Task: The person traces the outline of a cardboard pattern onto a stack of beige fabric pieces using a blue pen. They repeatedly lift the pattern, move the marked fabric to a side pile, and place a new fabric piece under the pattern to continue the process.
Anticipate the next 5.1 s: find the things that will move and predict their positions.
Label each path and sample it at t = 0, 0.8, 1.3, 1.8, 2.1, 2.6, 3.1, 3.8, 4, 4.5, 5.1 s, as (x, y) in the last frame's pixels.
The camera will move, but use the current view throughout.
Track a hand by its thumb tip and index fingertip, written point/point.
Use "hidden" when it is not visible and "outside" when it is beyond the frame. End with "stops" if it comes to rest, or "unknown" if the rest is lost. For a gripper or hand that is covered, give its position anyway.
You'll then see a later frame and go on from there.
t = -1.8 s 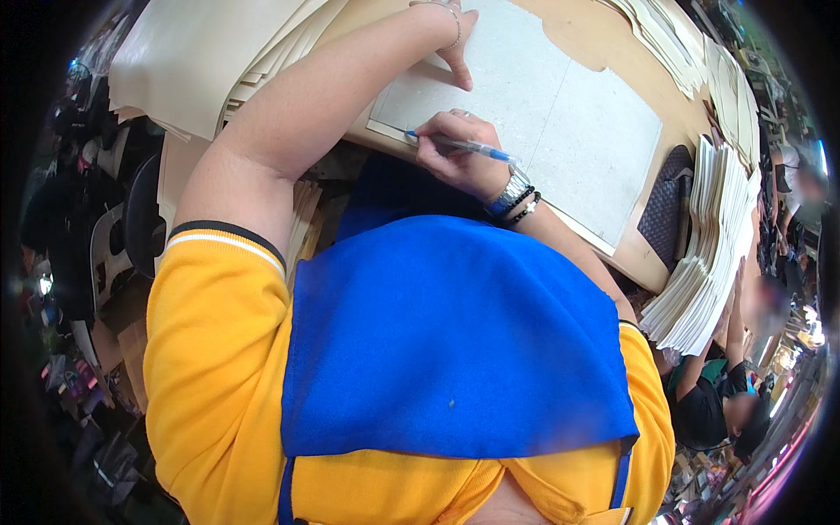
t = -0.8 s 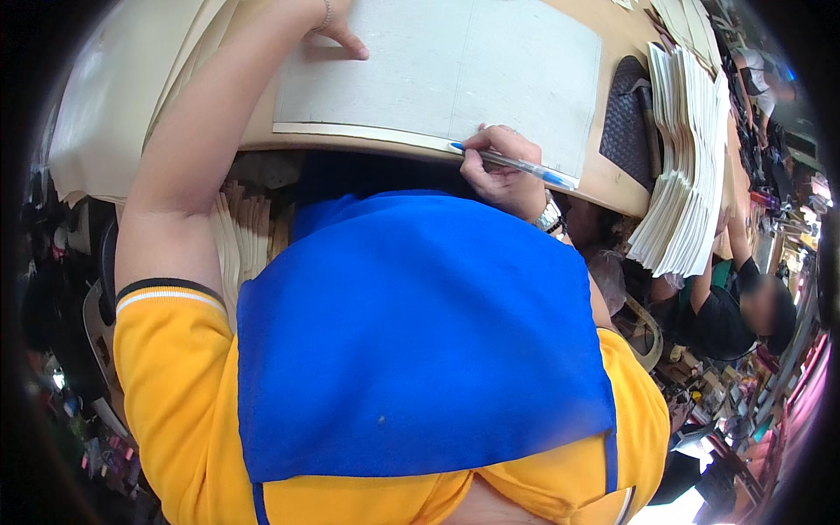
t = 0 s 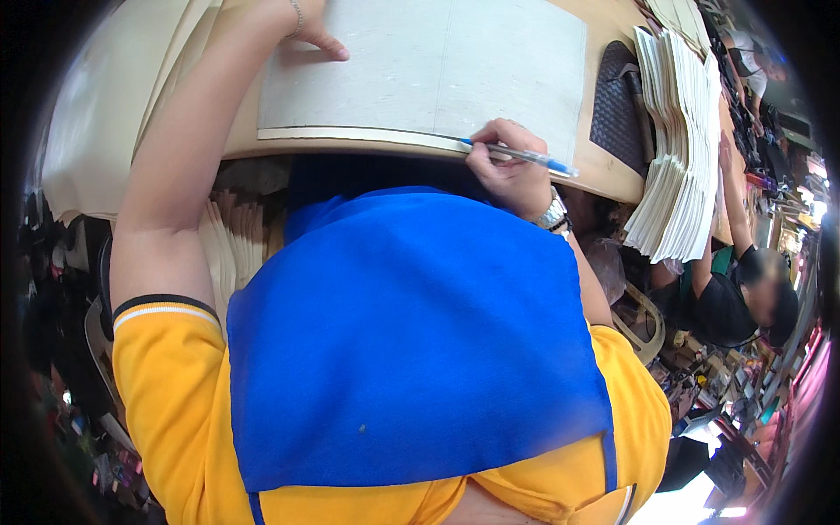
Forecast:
blue ballpoint pen: (518, 155) (591, 188) (591, 189) (611, 175) (661, 202) (720, 221) (708, 187) (710, 200) (714, 199) (705, 207) (710, 224)
grey cardboard pattern: (436, 68) (425, 69) (426, 70) (457, 84) (509, 80) (709, 33) outside outside outside (664, 12) (683, 50)
beige fabric piece: (420, 139) (420, 139) (420, 139) (420, 139) (317, 101) (302, 53) (177, 299) (173, 298) (145, 283) stops
beige fabric piece: (102, 112) (102, 112) (102, 112) (102, 112) (102, 112) (102, 112) (102, 112) (102, 112) (88, 119) (96, 92) (425, 61)
left hand: (333, 61)/outside (315, 60)/outside (316, 60)/outside (354, 107)/(343, 19) (331, 46)/(280, 20) (199, 42)/(193, 23) (161, 378)/(158, 387) (136, 249)/(114, 268) (137, 130)/(106, 130) (173, 37)/(187, 30) (373, 72)/(369, 18)
right hand: (477, 145)/(477, 143) (562, 170)/(563, 168) (562, 171)/(561, 168) (591, 143)/(608, 131) (644, 156)/(644, 148) (737, 187)/(743, 187) (719, 147)/(717, 151) (724, 161)/(721, 156) (727, 160)/(725, 152) (712, 167)/(718, 165) (727, 187)/(727, 181)

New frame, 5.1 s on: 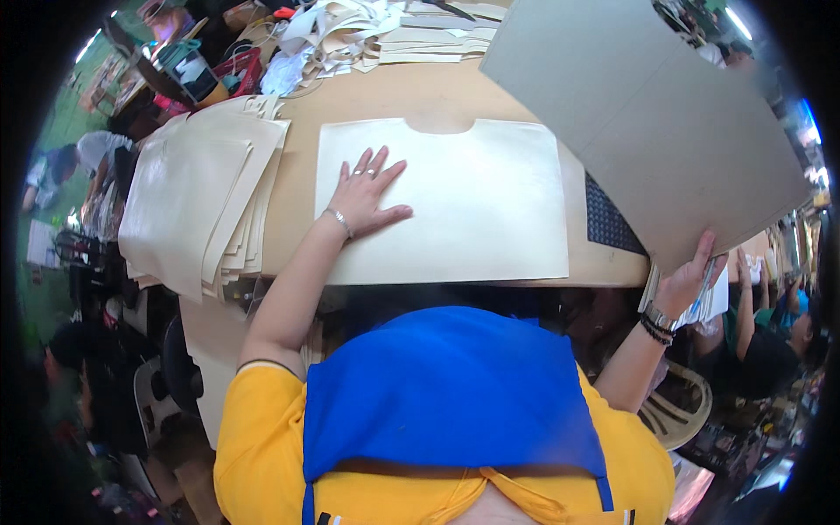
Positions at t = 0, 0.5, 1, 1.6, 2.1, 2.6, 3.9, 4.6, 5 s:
blue ballpoint pen: (706, 278) (606, 251) (580, 227) (577, 224) (577, 225) (577, 224) (585, 217) (579, 222) (580, 223)
grey cardboard pattern: (643, 125) (466, 196) (450, 199) stops
beige fabric piece: (444, 203) (455, 271) stops
left hand: (409, 212)/(401, 164) (339, 196)/(329, 180) (336, 202)/(319, 186) (334, 201)/(320, 186) (333, 198)/(319, 186) (333, 198)/(319, 185) (339, 192)/(320, 179) (349, 189)/(358, 167) (368, 196)/(400, 128)
right hand: (711, 235)/(714, 229) (585, 220)/(592, 214) (556, 216)/(577, 202) (554, 216)/(575, 199) (554, 216)/(574, 201) (554, 216)/(574, 201) (568, 211)/(580, 193) (561, 216)/(574, 201) (563, 218)/(576, 202)

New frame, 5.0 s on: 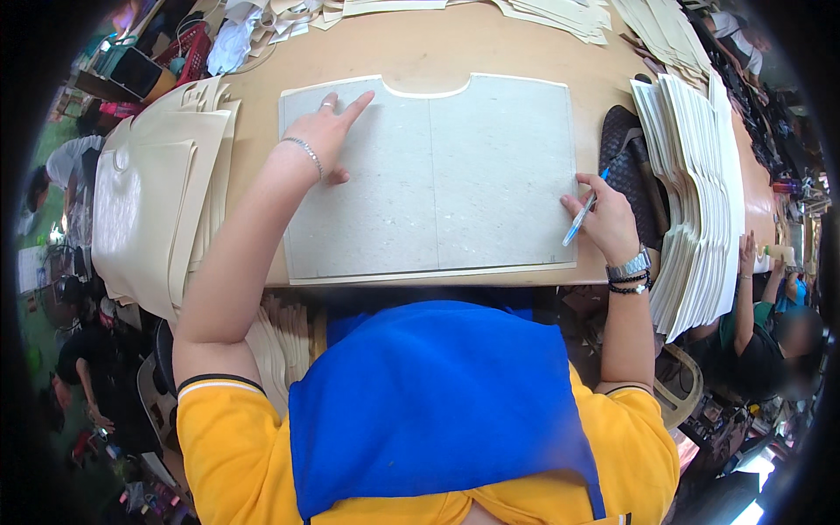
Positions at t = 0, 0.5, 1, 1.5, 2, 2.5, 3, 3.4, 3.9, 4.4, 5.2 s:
blue ballpoint pen: (585, 207) (544, 149) (491, 115) (432, 57) (425, 66) (425, 62) (529, 76) (523, 77) (524, 74) (574, 141) (576, 132)
left hand: (334, 181)/(366, 96) (331, 182)/(372, 95) (351, 189)/(374, 96) (357, 186)/(375, 97) (358, 185)/(376, 101) (359, 185)/(375, 98) (354, 185)/(374, 98) (353, 185)/(373, 98) (354, 183)/(372, 97) (310, 160)/(287, 134) (316, 156)/(294, 132)
right hand: (567, 201)/(581, 181) (529, 141)/(535, 118) (487, 103)/(484, 93) (396, 61)/(394, 54) (390, 74)/(394, 73) (390, 69)/(394, 68) (494, 73)/(496, 72) (488, 76)/(491, 74) (490, 74)/(492, 71) (547, 126)/(566, 110) (544, 121)/(567, 106)

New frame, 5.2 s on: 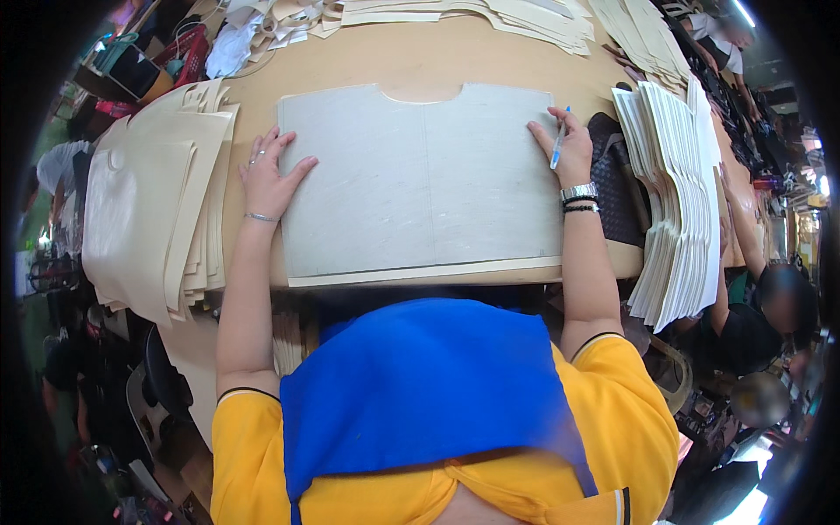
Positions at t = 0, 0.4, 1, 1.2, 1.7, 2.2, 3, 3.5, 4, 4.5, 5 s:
blue ballpoint pen: (560, 138) (561, 135) (382, 235) (366, 252) (368, 257) (405, 249) (491, 269) (491, 266) (571, 260) (588, 269) (589, 269)
left hand: (312, 161)/(291, 137) (315, 158)/(292, 133) (333, 196)/(313, 132) (335, 193)/(317, 123) (338, 192)/(319, 115) (339, 191)/(323, 116) (328, 195)/(312, 123) (327, 195)/(309, 120) (323, 191)/(310, 124) (309, 187)/(312, 115) (307, 186)/(312, 114)
right hand: (530, 128)/(552, 113) (535, 123)/(552, 111) (356, 247)/(352, 242) (340, 265)/(340, 261) (342, 269)/(342, 265) (376, 265)/(380, 261) (458, 263)/(458, 261) (456, 267)/(457, 264) (539, 252)/(537, 253) (561, 258)/(561, 258) (560, 259)/(561, 258)

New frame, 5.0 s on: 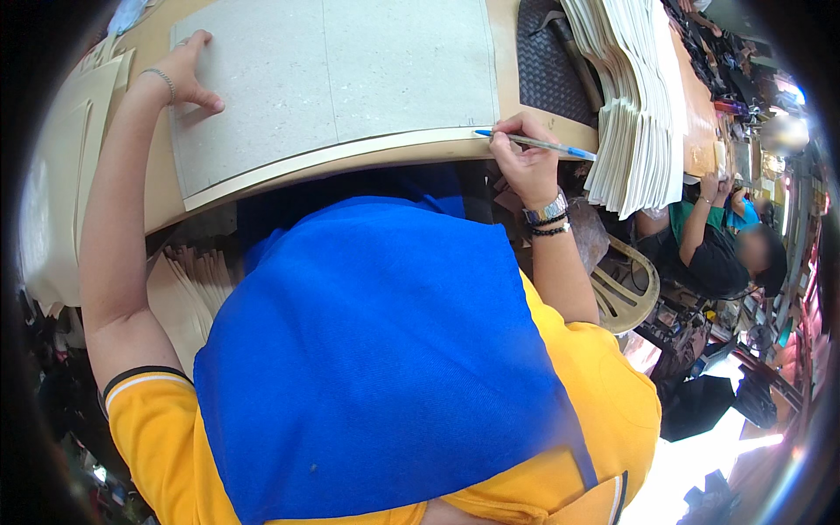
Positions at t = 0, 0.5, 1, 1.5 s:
blue ballpoint pen: (534, 143) (547, 118) (619, 137) (693, 166)
grey cardboard pattern: (331, 79) (345, 65) (415, 58) outside
beige fabric piece: (341, 152) (341, 152) (226, 89) (153, 150)
left hand: (206, 107)/(208, 35) (209, 116)/(206, 41) (220, 94)/(164, 90) (59, 218)/(52, 209)
right hand: (497, 133)/(499, 132) (521, 101)/(519, 91) (587, 109)/(613, 98) (705, 123)/(706, 123)

